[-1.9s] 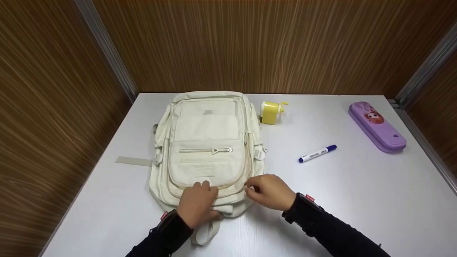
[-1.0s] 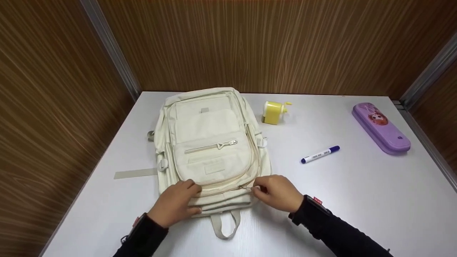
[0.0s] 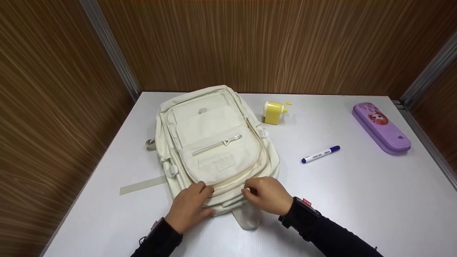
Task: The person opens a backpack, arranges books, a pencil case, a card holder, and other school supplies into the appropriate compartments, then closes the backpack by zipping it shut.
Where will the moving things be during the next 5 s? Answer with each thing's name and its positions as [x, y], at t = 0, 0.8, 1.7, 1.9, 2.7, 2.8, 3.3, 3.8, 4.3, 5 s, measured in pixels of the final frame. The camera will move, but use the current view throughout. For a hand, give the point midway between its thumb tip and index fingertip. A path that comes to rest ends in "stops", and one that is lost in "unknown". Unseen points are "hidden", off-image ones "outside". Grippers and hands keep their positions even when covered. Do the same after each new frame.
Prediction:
left hand: [217, 201] [221, 196] [215, 200] [223, 199] [212, 189] [199, 180] [184, 172] [187, 179] [191, 183] [192, 183]
right hand: [250, 191] [242, 198] [261, 190] [262, 192] [249, 200] [251, 199] [247, 198] [236, 197] [219, 190] [228, 169]

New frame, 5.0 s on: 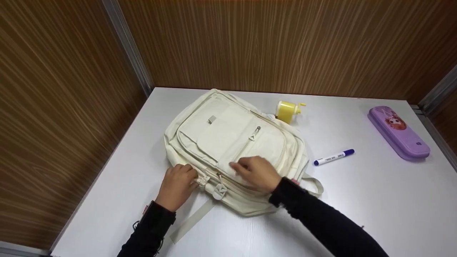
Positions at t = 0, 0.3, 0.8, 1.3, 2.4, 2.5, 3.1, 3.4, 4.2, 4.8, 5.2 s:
left hand: [203, 180] [229, 189] [252, 208] [238, 208] [202, 191] [200, 190] [190, 181] [188, 179] [228, 188] stops
right hand: [240, 167] [290, 139] [304, 138] [304, 147] [291, 174] [289, 176] [280, 186] [278, 189] [297, 149] [302, 115] [292, 105]

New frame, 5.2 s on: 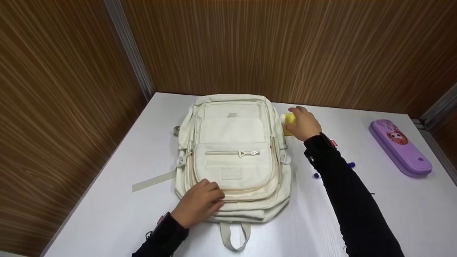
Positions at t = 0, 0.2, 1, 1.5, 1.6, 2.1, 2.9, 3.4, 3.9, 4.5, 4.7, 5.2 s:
yellow pencil sharpener: [290, 124] [289, 124] [293, 128] [295, 131] [296, 131] [296, 137] [294, 165] [281, 171] [252, 159] [243, 153] [241, 152] [230, 148]
left hand: [227, 199] [227, 199] [227, 200] [228, 197] [228, 195] [227, 185] [224, 148] [222, 135] [221, 130] stops
right hand: [293, 116] [291, 117] [296, 122] [298, 129] [301, 129] [305, 137] [304, 165] [287, 170] [261, 154] [251, 147] [249, 147] [237, 143]

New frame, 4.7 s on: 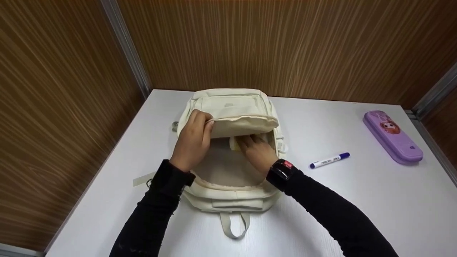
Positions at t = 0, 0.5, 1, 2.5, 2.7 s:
yellow pencil sharpener: [238, 143] [227, 140] hidden hidden hidden
right hand: [246, 139] [234, 135] [223, 135] [255, 148] unknown

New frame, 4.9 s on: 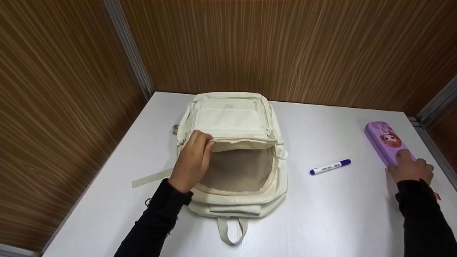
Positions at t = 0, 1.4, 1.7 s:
purple pencil case: [392, 147] [358, 144] hidden
right hand: [399, 160] [380, 156] unknown

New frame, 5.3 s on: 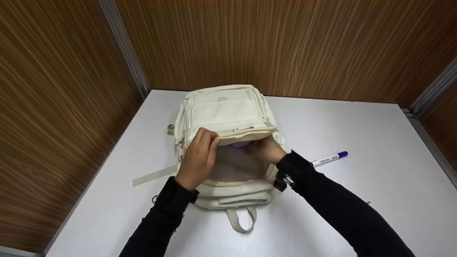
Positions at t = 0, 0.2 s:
left hand: [223, 139] [227, 154]
right hand: [249, 141] [274, 149]

